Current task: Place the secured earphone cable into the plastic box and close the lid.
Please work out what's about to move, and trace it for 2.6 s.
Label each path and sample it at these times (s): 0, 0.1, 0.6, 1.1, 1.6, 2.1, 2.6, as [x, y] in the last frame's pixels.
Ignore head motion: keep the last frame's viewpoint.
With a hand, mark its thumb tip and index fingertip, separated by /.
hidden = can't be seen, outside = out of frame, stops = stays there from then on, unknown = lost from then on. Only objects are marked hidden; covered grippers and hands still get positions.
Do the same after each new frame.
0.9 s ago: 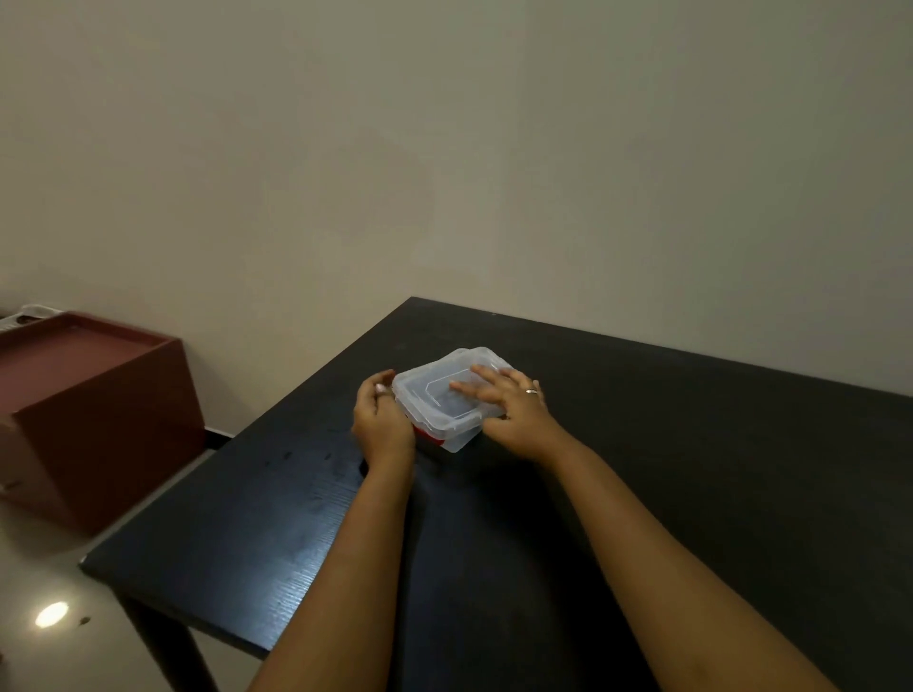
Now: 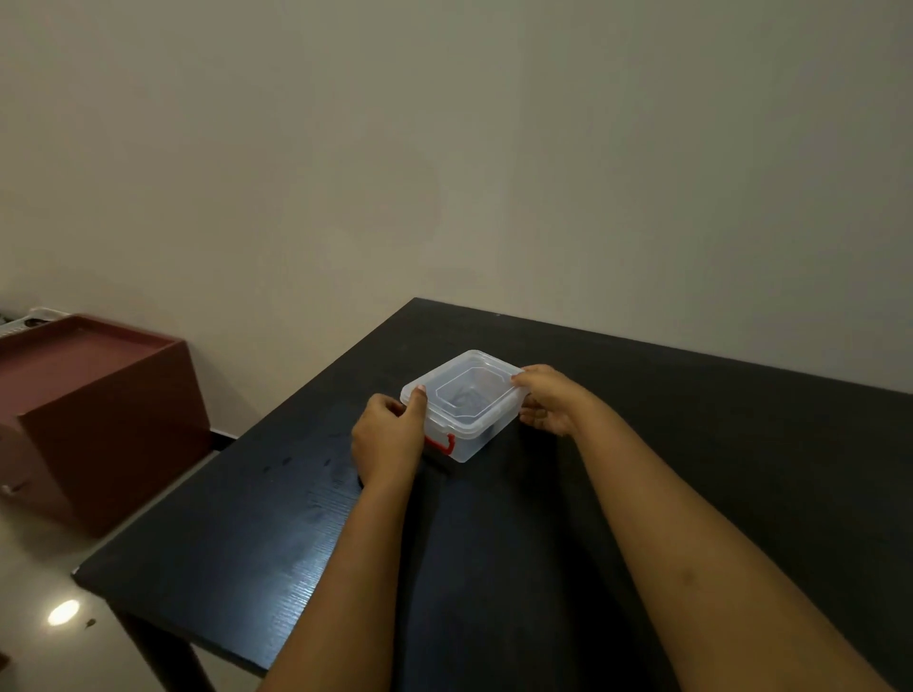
clear plastic box with red latches: [464, 414] [465, 415] [467, 414] [482, 418] [624, 454] [696, 416] [677, 358]
clear plastic lid: [465, 391] [466, 390] [467, 391] [480, 394] [613, 420] [690, 389] [675, 345]
left hand: [415, 384]/[402, 404] [415, 384]/[405, 414] [416, 387]/[396, 388] [425, 399]/[404, 368] [555, 432]/[512, 387] [626, 375]/[620, 358] [630, 342]/[621, 320]
right hand: [514, 385]/[511, 379] [512, 387]/[514, 386] [510, 385]/[512, 366] [523, 390]/[525, 374] [689, 432]/[697, 411] [751, 411]/[761, 396] [714, 366]/[715, 367]

